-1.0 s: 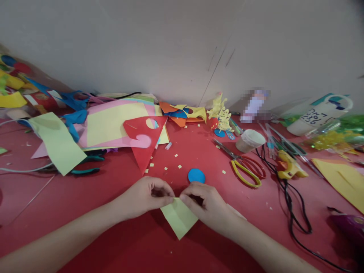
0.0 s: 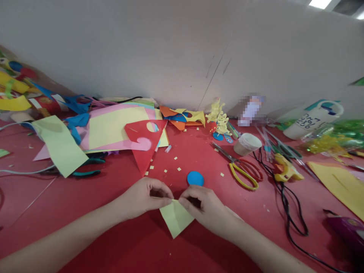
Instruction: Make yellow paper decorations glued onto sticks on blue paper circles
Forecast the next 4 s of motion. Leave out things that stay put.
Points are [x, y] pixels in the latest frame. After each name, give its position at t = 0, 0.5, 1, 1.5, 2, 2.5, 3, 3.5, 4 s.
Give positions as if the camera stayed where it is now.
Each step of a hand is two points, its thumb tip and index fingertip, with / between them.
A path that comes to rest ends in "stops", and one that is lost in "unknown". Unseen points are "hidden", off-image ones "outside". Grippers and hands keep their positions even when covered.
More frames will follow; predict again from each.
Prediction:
yellow paper rolled into a stick: [176, 214] [174, 217] [172, 218] [172, 223] [171, 226] [169, 231] [169, 234] stops
left hand: [173, 202]/[174, 203] [170, 206]/[171, 206] [168, 207]/[170, 209] [167, 214]/[168, 219] [167, 216]/[168, 218] [168, 220]/[168, 224] [168, 228]/[167, 232] [168, 225]/[166, 231] [167, 231]/[167, 235]
right hand: [181, 199]/[182, 208] [180, 204]/[179, 211] [179, 205]/[179, 212] [178, 212]/[177, 218] [176, 214]/[177, 220] [173, 220]/[175, 222] [175, 223]/[175, 228] stops

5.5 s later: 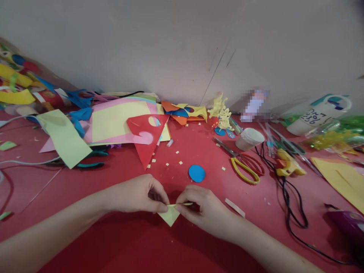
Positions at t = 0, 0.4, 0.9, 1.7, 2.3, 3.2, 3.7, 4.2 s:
yellow paper rolled into a stick: [171, 212] [172, 210] [170, 207] [172, 204] [173, 204] [174, 212] [175, 210] [178, 206]
left hand: [169, 211]/[169, 215] [170, 210]/[170, 211] [170, 208]/[169, 209] [171, 205]/[169, 206] [173, 205]/[171, 206] [174, 215]/[175, 217] [177, 215]/[176, 213] [181, 212]/[179, 210]

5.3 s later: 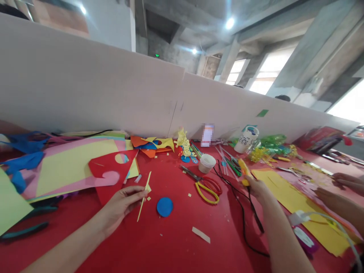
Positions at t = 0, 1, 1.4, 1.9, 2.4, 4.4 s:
yellow hot glue gun: [245, 171] [173, 191] [170, 195] [170, 195] [170, 196] [233, 182]
right hand: [243, 170]/[248, 174] [170, 202]/[167, 200] [167, 207]/[165, 201] [167, 207]/[165, 199] [168, 207]/[167, 200] [236, 170]/[238, 178]

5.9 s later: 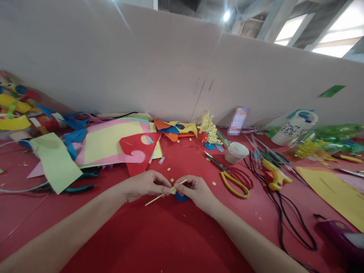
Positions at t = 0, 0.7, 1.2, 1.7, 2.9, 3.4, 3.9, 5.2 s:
yellow paper rolled into a stick: [169, 192] [168, 193] [168, 195] [167, 196] [167, 202] [171, 188] [174, 199] [178, 193]
left hand: [173, 193]/[174, 196] [171, 196]/[173, 196] [170, 198]/[172, 197] [172, 199]/[173, 197] [172, 206]/[174, 202] [180, 187]/[177, 188] [181, 195]/[181, 197] [181, 191]/[184, 192]
right hand: [175, 185]/[175, 187] [173, 191]/[174, 195] [173, 194]/[175, 196] [176, 190]/[178, 196] [179, 201]/[175, 201] [191, 171]/[186, 173] [189, 174]/[185, 179] [183, 187]/[181, 187]

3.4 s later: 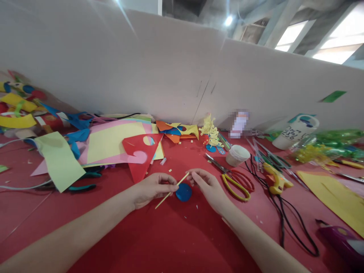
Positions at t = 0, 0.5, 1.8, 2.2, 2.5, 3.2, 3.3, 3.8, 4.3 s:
yellow paper rolled into a stick: [173, 190] [175, 200] [180, 194] [177, 191] [177, 185] [170, 173] [169, 172] [171, 174] [171, 176]
yellow hot glue gun: [276, 178] [276, 178] [276, 178] [276, 178] [279, 175] [291, 127] [258, 144] [200, 175] [199, 176]
left hand: [181, 189]/[178, 190] [182, 196]/[183, 198] [183, 193]/[185, 193] [182, 189]/[181, 187] [180, 184]/[179, 182] [171, 172]/[170, 168] [171, 171]/[169, 168] [172, 173]/[172, 170] [173, 174]/[172, 172]
right hand: [193, 173]/[187, 174] [190, 175]/[187, 180] [185, 188]/[182, 188] [262, 148]/[265, 152] [267, 179]/[278, 181] [266, 150]/[270, 146] [236, 160]/[233, 153] [193, 183]/[184, 173] [193, 183]/[185, 179]

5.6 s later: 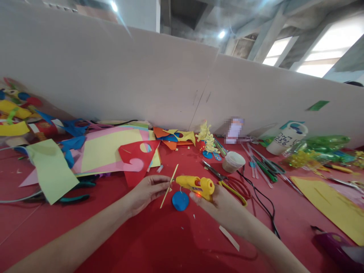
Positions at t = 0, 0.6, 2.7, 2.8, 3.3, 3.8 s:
yellow hot glue gun: [197, 186] [198, 186] hidden [267, 181] stops

